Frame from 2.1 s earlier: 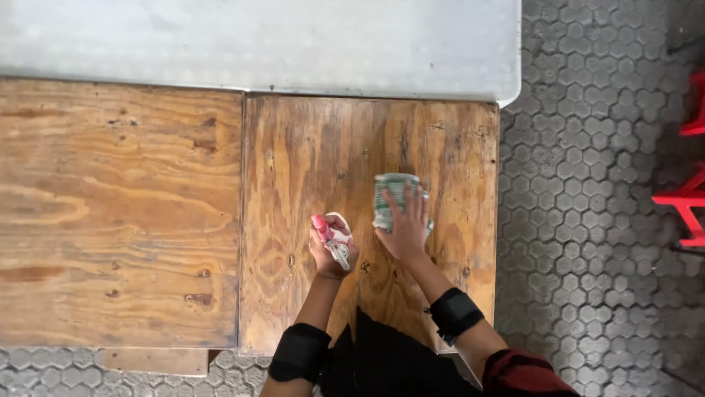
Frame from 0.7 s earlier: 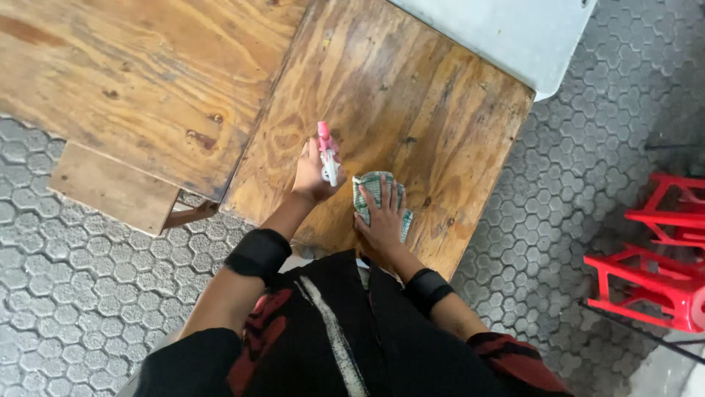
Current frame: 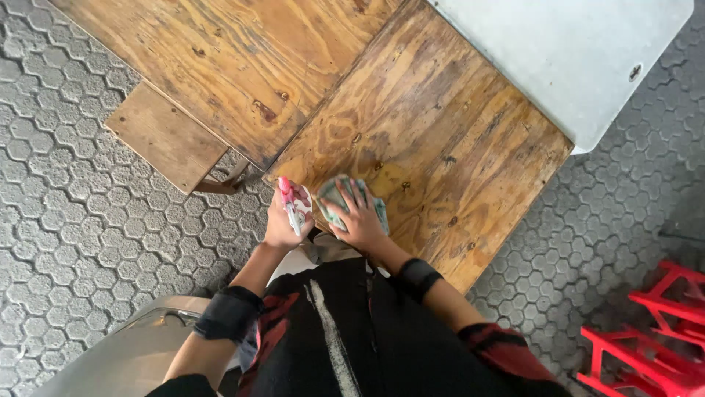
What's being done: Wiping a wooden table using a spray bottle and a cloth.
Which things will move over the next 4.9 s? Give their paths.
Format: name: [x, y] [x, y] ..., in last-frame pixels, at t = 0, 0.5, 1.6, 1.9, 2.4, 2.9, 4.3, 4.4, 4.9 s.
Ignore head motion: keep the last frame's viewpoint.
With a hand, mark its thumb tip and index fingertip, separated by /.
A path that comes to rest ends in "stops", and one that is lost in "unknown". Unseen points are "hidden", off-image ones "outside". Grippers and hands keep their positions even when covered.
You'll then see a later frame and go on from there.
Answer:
white spray bottle with pink nozzle: [294, 205] [289, 221] [256, 228] [255, 207] [311, 138] [323, 132] [321, 121] stops
green and white striped cloth: [351, 204] [381, 175] [319, 143] [334, 193] [419, 234] [431, 201] [438, 181] [438, 180] [412, 218]
left hand: [309, 215]/[299, 192] [303, 231]/[292, 212] [275, 238]/[259, 212] [275, 221]/[261, 193] [325, 156]/[320, 125] [338, 140]/[333, 119] [339, 133]/[330, 111] stops
right hand: [331, 225]/[322, 198] [360, 183]/[362, 157] [300, 154]/[295, 125] [314, 215]/[300, 190] [395, 236]/[407, 212] [406, 196]/[422, 173] [414, 170]/[434, 152] [416, 165]/[438, 150] [388, 218]/[405, 196]

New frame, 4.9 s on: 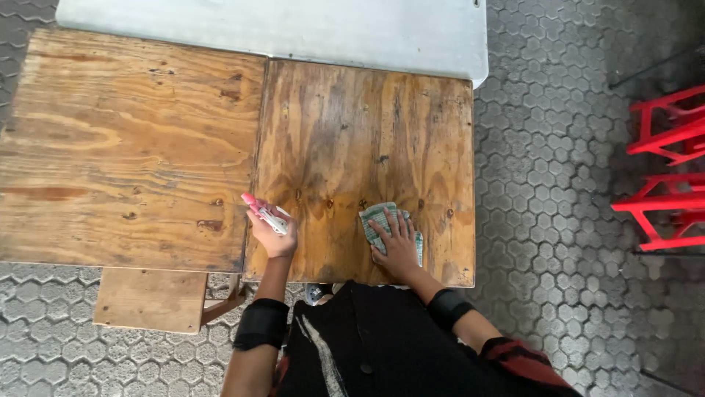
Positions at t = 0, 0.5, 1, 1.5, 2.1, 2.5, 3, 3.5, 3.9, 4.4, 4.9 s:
white spray bottle with pink nozzle: [267, 215] [266, 216] [259, 215] [259, 218] [255, 220] [254, 219] [294, 216] [322, 223] [330, 221] [327, 217] [315, 221]
green and white striped cloth: [390, 233] [385, 203] [377, 175] [402, 223] [397, 204] [394, 187] [406, 220] [403, 187] [401, 168] [421, 229] [417, 186]
left hand: [288, 215]/[265, 200] [285, 213]/[261, 198] [282, 211]/[254, 200] [281, 213]/[253, 202] [277, 216]/[249, 204] [275, 215]/[247, 204] [278, 206]/[288, 206] [338, 226]/[321, 206] [341, 223]/[329, 205] [342, 220]/[330, 206] [333, 221]/[315, 208]
right hand: [372, 246]/[372, 220] [369, 217]/[363, 191] [357, 184]/[358, 160] [381, 232]/[385, 207] [378, 212]/[378, 189] [374, 195]/[377, 171] [387, 231]/[391, 205] [386, 198]/[386, 173] [381, 175]/[386, 152] [400, 235]/[408, 210] [395, 189]/[403, 165]

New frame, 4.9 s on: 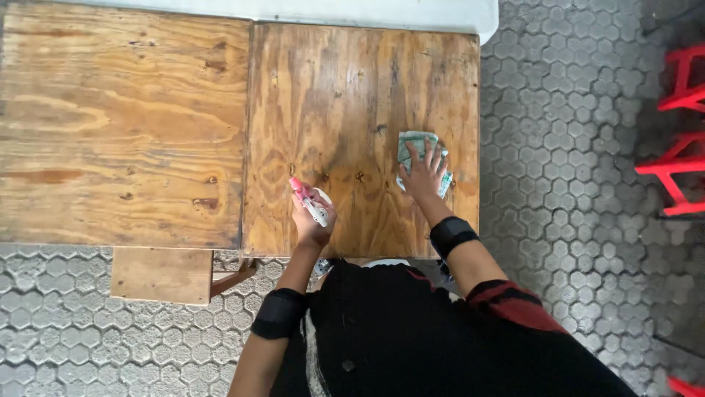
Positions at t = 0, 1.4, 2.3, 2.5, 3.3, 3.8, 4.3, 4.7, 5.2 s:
white spray bottle with pink nozzle: [313, 203] [301, 209] [311, 207] [312, 210] [356, 216] [352, 191] [345, 191] [352, 187] [356, 186]
green and white striped cloth: [423, 163] [425, 215] [440, 196] [446, 175] [440, 152] [446, 186] [446, 159] [446, 214] [437, 166]
left hand: [332, 202]/[313, 190] [322, 208]/[297, 191] [329, 206]/[307, 188] [330, 207]/[303, 192] [373, 219]/[352, 205] [368, 195]/[346, 179] [366, 191]/[343, 179] [369, 189]/[351, 178] [373, 188]/[351, 174]
right hand: [399, 166]/[408, 141] [400, 218]/[414, 194] [414, 201]/[425, 173] [421, 184]/[428, 157] [420, 166]/[421, 140] [428, 199]/[428, 174] [425, 172]/[427, 146] [427, 227]/[426, 202] [420, 182]/[417, 158]

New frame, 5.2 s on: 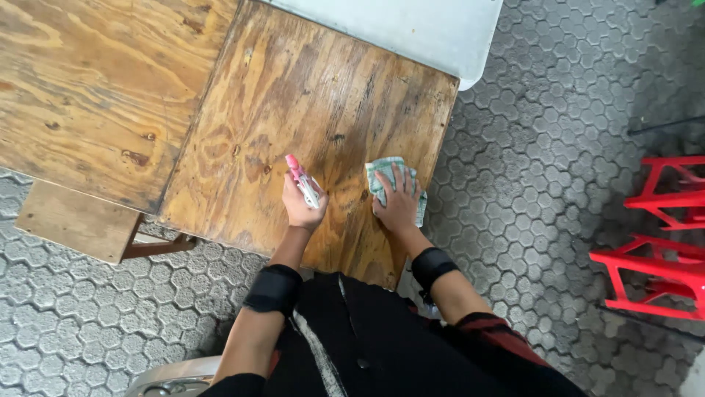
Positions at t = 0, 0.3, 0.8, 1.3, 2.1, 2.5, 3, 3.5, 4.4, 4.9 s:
white spray bottle with pink nozzle: [304, 183] [307, 180] [308, 166] [305, 164] [310, 165] [309, 164] [299, 168] [300, 176] [272, 188] [283, 207]
green and white striped cloth: [395, 189] [397, 187] [406, 144] [406, 172] [406, 149] [399, 168] [382, 202] [388, 191] [356, 219] [355, 150]
left hand: [321, 190]/[302, 170] [325, 184]/[308, 167] [324, 164]/[310, 153] [324, 169]/[307, 153] [327, 170]/[309, 152] [324, 171]/[306, 153] [319, 171]/[298, 158] [319, 182]/[299, 167] [291, 195]/[280, 174] [295, 210]/[290, 195]
right hand: [376, 199]/[378, 175] [378, 195]/[381, 172] [382, 146]/[389, 124] [383, 175]/[393, 153] [382, 151]/[392, 128] [375, 169]/[387, 146] [362, 226]/[377, 179] [363, 202]/[373, 169] [336, 204]/[367, 192] [333, 138]/[363, 122]

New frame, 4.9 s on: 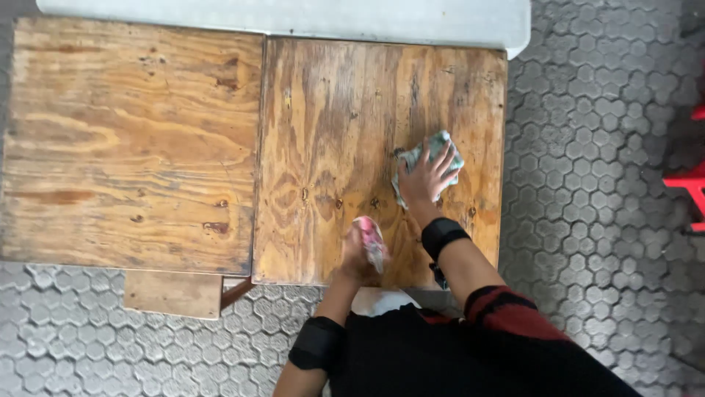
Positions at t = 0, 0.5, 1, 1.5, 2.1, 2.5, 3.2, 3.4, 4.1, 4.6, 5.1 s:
white spray bottle with pink nozzle: [370, 241] [369, 234] [369, 237] [372, 238] [366, 229] [364, 235] [314, 271] [300, 290] [263, 263] [280, 233] [293, 214]
green and white striped cloth: [427, 168] [412, 107] [403, 153] [394, 171] [373, 111] [385, 157] [394, 224] [390, 227] [384, 227] [380, 189] [369, 116]
left hand: [383, 242]/[373, 227] [383, 241]/[374, 221] [380, 242]/[365, 220] [385, 244]/[369, 221] [382, 234]/[367, 217] [374, 240]/[362, 218] [331, 272]/[323, 253] [310, 285]/[313, 266] [281, 264]/[268, 249] [288, 230]/[279, 214] [295, 203]/[291, 195]
right hand: [402, 160]/[430, 137] [388, 102]/[412, 80] [379, 160]/[398, 131] [367, 178]/[384, 148] [346, 116]/[364, 90] [362, 168]/[374, 138] [367, 231]/[380, 203] [365, 233]/[378, 205] [356, 227]/[375, 200] [351, 189]/[376, 160] [342, 118]/[359, 88]

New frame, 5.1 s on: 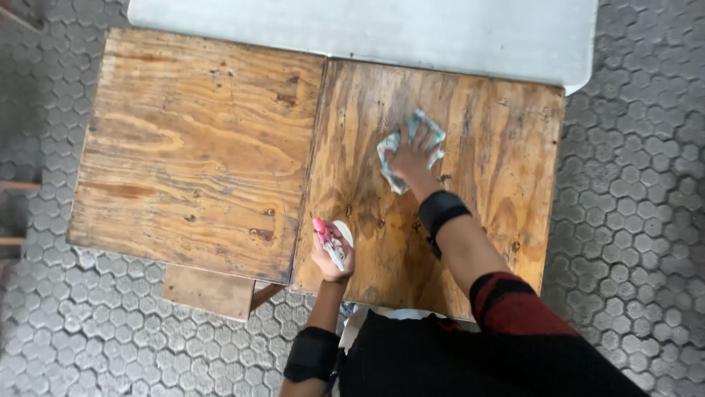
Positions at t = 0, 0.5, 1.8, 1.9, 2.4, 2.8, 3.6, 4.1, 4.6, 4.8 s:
white spray bottle with pink nozzle: [333, 241] [333, 236] [330, 235] [329, 235] [332, 228] [319, 245] [307, 255] [321, 231] [322, 221] [319, 217]
green and white striped cloth: [411, 149] [408, 146] [371, 120] [373, 126] [399, 234] [387, 261] [378, 244] [388, 180] [390, 144] [385, 157]
left hand: [335, 231]/[331, 223] [342, 231]/[332, 218] [340, 233]/[331, 229] [339, 231]/[327, 217] [345, 232]/[332, 219] [333, 252]/[322, 239] [318, 260]/[305, 244] [331, 234]/[320, 219] [332, 223]/[321, 209] [332, 221]/[319, 206]
right hand: [384, 149]/[403, 121] [382, 152]/[408, 119] [347, 136]/[362, 99] [350, 140]/[364, 102] [375, 246]/[391, 212] [360, 262]/[392, 237] [347, 246]/[375, 215] [358, 184]/[386, 151] [362, 149]/[389, 117] [358, 164]/[381, 133]

